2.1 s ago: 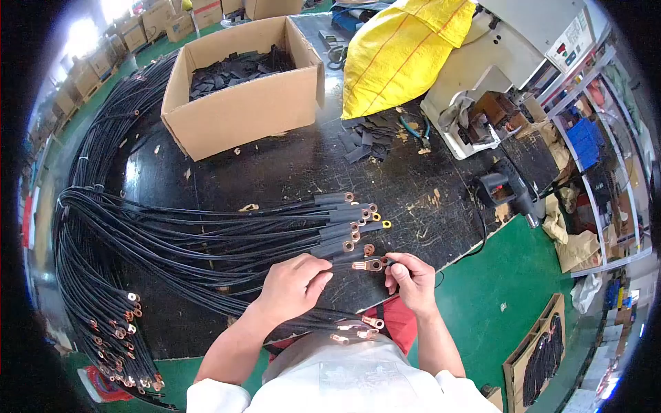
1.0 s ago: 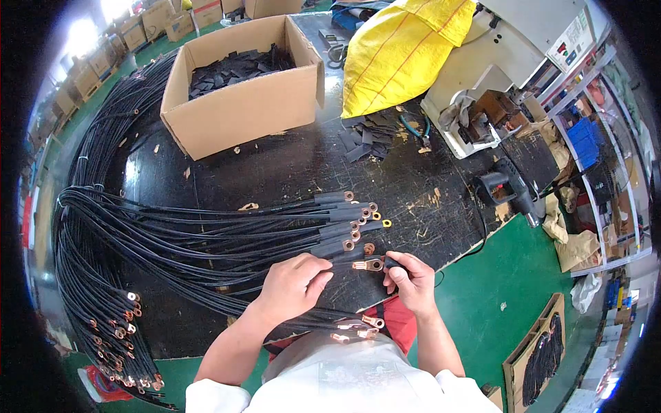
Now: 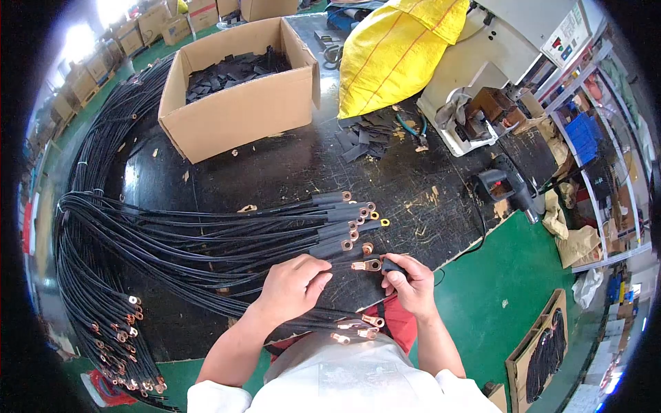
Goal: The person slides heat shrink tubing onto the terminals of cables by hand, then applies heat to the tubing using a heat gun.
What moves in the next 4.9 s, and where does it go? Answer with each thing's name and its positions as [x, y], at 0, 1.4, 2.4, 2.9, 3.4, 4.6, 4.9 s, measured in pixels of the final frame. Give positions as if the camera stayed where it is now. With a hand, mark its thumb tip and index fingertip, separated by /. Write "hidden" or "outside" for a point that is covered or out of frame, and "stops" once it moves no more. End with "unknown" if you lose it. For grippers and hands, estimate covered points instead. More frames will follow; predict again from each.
right hand: [387, 273]/[385, 256] [385, 270]/[379, 262] [386, 269]/[378, 262] [390, 267]/[381, 258] [379, 273]/[379, 254] [372, 280]/[377, 252] [372, 280]/[377, 252]

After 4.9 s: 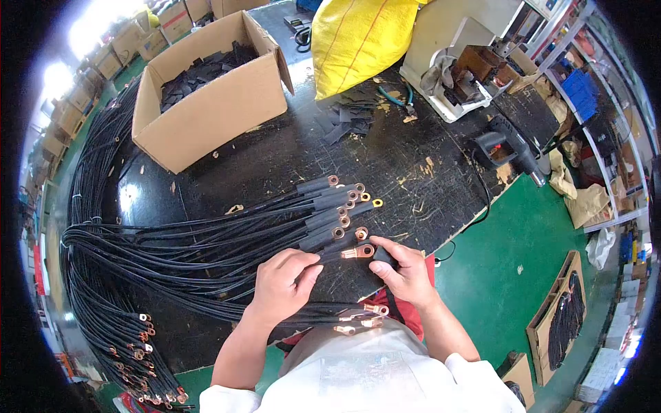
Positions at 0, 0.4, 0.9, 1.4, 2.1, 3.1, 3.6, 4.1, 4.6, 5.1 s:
black cable with copper lug: [335, 255] [334, 256] [338, 260] [335, 267] [324, 264] [340, 234] stops
black cable with copper lug: hidden hidden hidden hidden hidden hidden [348, 281] [350, 260] [348, 270] [348, 270]
black cable with copper lug: hidden hidden hidden hidden hidden hidden hidden hidden [332, 321] [321, 282]
black heat shrink sleeve: [383, 256] [383, 257] [383, 261] [354, 264] [345, 264] [349, 228] hidden hidden hidden hidden
black heat shrink sleeve: hidden hidden hidden hidden hidden hidden [362, 126] [404, 158] [413, 176] [416, 172]
left hand: [318, 269]/[315, 261] [318, 269]/[314, 260] [321, 273]/[319, 265] [320, 276]/[320, 266] [321, 273]/[318, 265] [301, 249]/[295, 249] [325, 291]/[319, 283] [324, 274]/[323, 267] [324, 329]/[323, 317] [306, 288]/[309, 279]
right hand: [368, 268]/[370, 237] [368, 267]/[371, 236] [370, 272]/[371, 243] [345, 279]/[338, 250] [335, 275]/[333, 256] [379, 123]/[386, 113] [359, 130]/[359, 123] [411, 170]/[409, 156] [401, 186]/[407, 173] [411, 172]/[413, 166]

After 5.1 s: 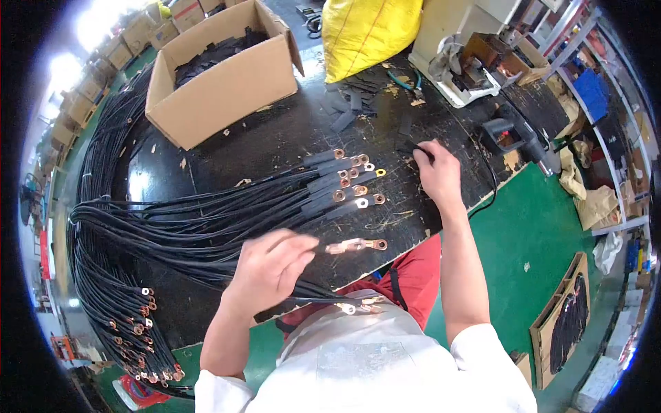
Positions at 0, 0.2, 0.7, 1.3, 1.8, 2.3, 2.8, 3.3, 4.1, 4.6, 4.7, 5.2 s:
black cable with copper lug: [321, 250] [327, 219] [328, 222] [329, 224] [329, 225] [328, 224] [329, 225] [328, 223] [317, 227] [307, 222] stops
black heat shrink sleeve: [422, 152] [412, 186] [382, 216] [383, 220] [383, 214] [382, 220] [385, 224] [386, 219] [340, 225] [333, 219] [331, 218] [336, 215]
left hand: [306, 255]/[310, 245] [316, 227]/[317, 217] [321, 231]/[319, 220] [322, 233]/[320, 223] [322, 234]/[320, 224] [322, 233]/[320, 223] [322, 234]/[320, 226] [319, 233]/[319, 224] [318, 237]/[313, 224] [315, 233]/[310, 215] [315, 233]/[310, 214] [311, 228]/[306, 213]
right hand: [417, 151]/[420, 146] [413, 186]/[405, 165] [377, 224]/[375, 208] [375, 226]/[376, 215] [383, 217]/[379, 203] [374, 231]/[377, 204] [372, 231]/[372, 215] [373, 230]/[369, 207] [331, 236]/[327, 214] [323, 230]/[327, 210] [321, 231]/[327, 209] [330, 226]/[329, 210]

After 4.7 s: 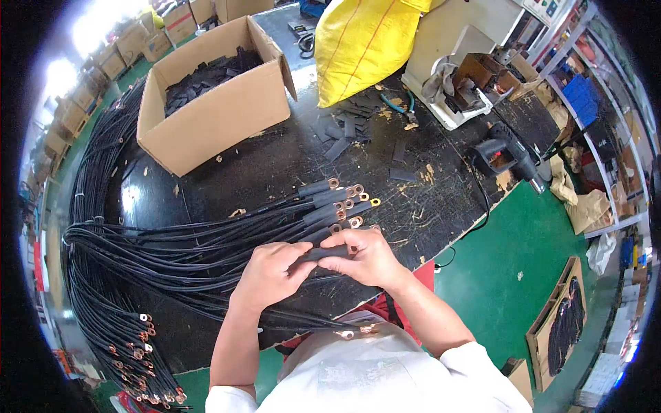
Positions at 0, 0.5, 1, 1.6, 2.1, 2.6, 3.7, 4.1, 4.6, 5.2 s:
black cable with copper lug: [332, 279] [332, 279] [332, 279] [332, 279] [347, 275] [342, 257] [341, 257] [343, 261] [333, 275] [329, 267]
black cable with copper lug: [305, 255] [305, 253] [304, 254] [299, 235] hidden hidden hidden hidden hidden hidden
black heat shrink sleeve: [328, 252] [333, 248] [330, 248] [314, 219] hidden hidden hidden hidden hidden hidden
black heat shrink sleeve: [402, 176] [402, 176] [402, 176] [404, 181] [406, 185] [399, 243] [394, 264] [387, 264] [356, 272] [349, 264]
left hand: [313, 266]/[308, 248] [310, 263]/[304, 248] [309, 264]/[303, 252] [295, 238]/[288, 230] [326, 285]/[327, 279] [326, 269]/[323, 261] [326, 269]/[324, 262] [328, 273]/[326, 266] [329, 284]/[329, 276] [326, 273]/[324, 265]
right hand: [320, 265]/[324, 244] [327, 259]/[326, 243] [325, 259]/[324, 242] [378, 192]/[381, 181] [401, 180]/[408, 175] [391, 244]/[385, 226] [381, 270]/[380, 250] [376, 274]/[374, 251] [353, 291]/[341, 274] [346, 274]/[341, 257]

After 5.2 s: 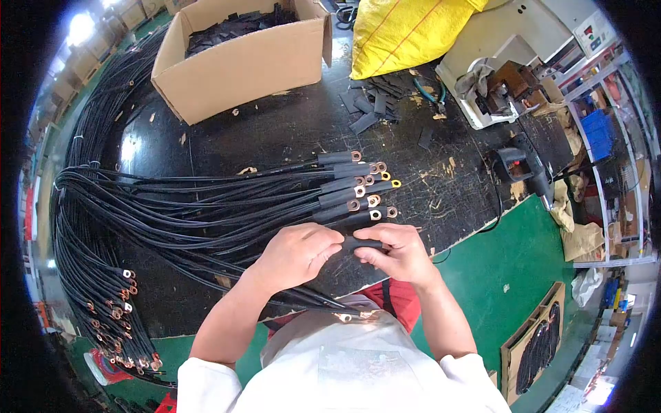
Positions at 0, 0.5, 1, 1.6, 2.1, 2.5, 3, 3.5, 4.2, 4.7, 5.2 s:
black cable with copper lug: hidden hidden hidden hidden hidden hidden [343, 287] [365, 242] [366, 235] [365, 236] [358, 246]
black heat shrink sleeve: [362, 244] [363, 240] [359, 230] [359, 230] [359, 230] hidden hidden hidden hidden hidden hidden
black heat shrink sleeve: [426, 137] [426, 137] [426, 137] [426, 137] [426, 137] [425, 136] [423, 135] [430, 134] [418, 235] [419, 244] [379, 247]
left hand: [338, 249]/[338, 241] [337, 248]/[336, 240] [333, 243]/[330, 237] [333, 241]/[326, 237] [327, 243]/[322, 241] [324, 229]/[321, 224] [330, 287]/[330, 278] [355, 251]/[354, 240] [354, 244]/[352, 235] [353, 246]/[352, 236] [352, 254]/[354, 243]
right hand: [358, 253]/[356, 234] [359, 253]/[357, 231] [512, 163]/[519, 171] [505, 151]/[513, 162] [508, 152]/[514, 161] [430, 129]/[440, 126] [424, 128]/[434, 126] [426, 132]/[429, 125] [409, 245]/[412, 221] [410, 249]/[408, 233] [371, 258]/[370, 233]

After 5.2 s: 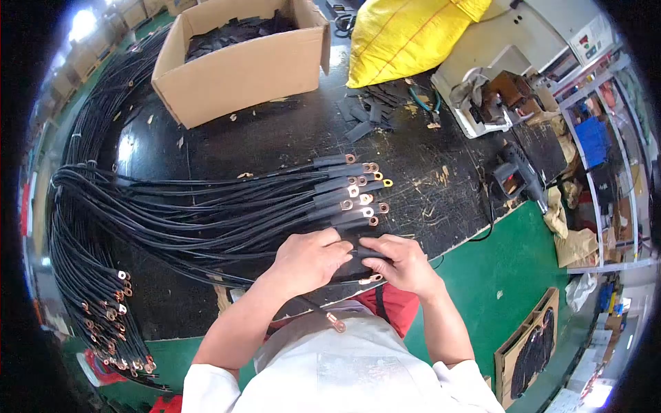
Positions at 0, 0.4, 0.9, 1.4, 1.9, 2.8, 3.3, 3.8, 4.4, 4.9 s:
black cable with copper lug: [352, 252] [347, 248] [349, 226] [338, 242] hidden hidden hidden hidden hidden hidden
black cable with copper lug: [348, 283] [348, 283] [348, 283] [357, 270] [359, 242] [356, 247] [343, 251] [335, 248] stops
black cable with copper lug: [319, 310] [319, 310] [319, 310] [319, 310] [319, 310] [319, 310] [319, 310] [319, 310] [324, 296] [331, 270]
black heat shrink sleeve: [373, 253] [368, 249] [364, 233] [364, 233] hidden hidden hidden hidden hidden hidden
black heat shrink sleeve: [358, 132] [358, 132] [358, 132] [358, 134] [409, 214] [389, 253] [369, 253] [359, 247] stops
black heat shrink sleeve: hidden hidden hidden hidden hidden hidden hidden hidden [373, 113] [384, 121]
left hand: [346, 260]/[348, 249] [344, 258]/[344, 246] [342, 235]/[345, 224] [338, 278]/[342, 267] [340, 252]/[347, 239] [342, 257]/[346, 245] [342, 261]/[340, 248] [341, 255]/[338, 245] [323, 301]/[323, 291] [331, 275]/[324, 263]
right hand: [365, 264]/[364, 240] [362, 259]/[365, 240] [405, 196]/[404, 188] [362, 137]/[362, 128] [415, 218]/[409, 202] [380, 260]/[378, 240] [359, 262]/[363, 243] [363, 260]/[369, 229] [369, 114]/[383, 110] [383, 122]/[391, 120]

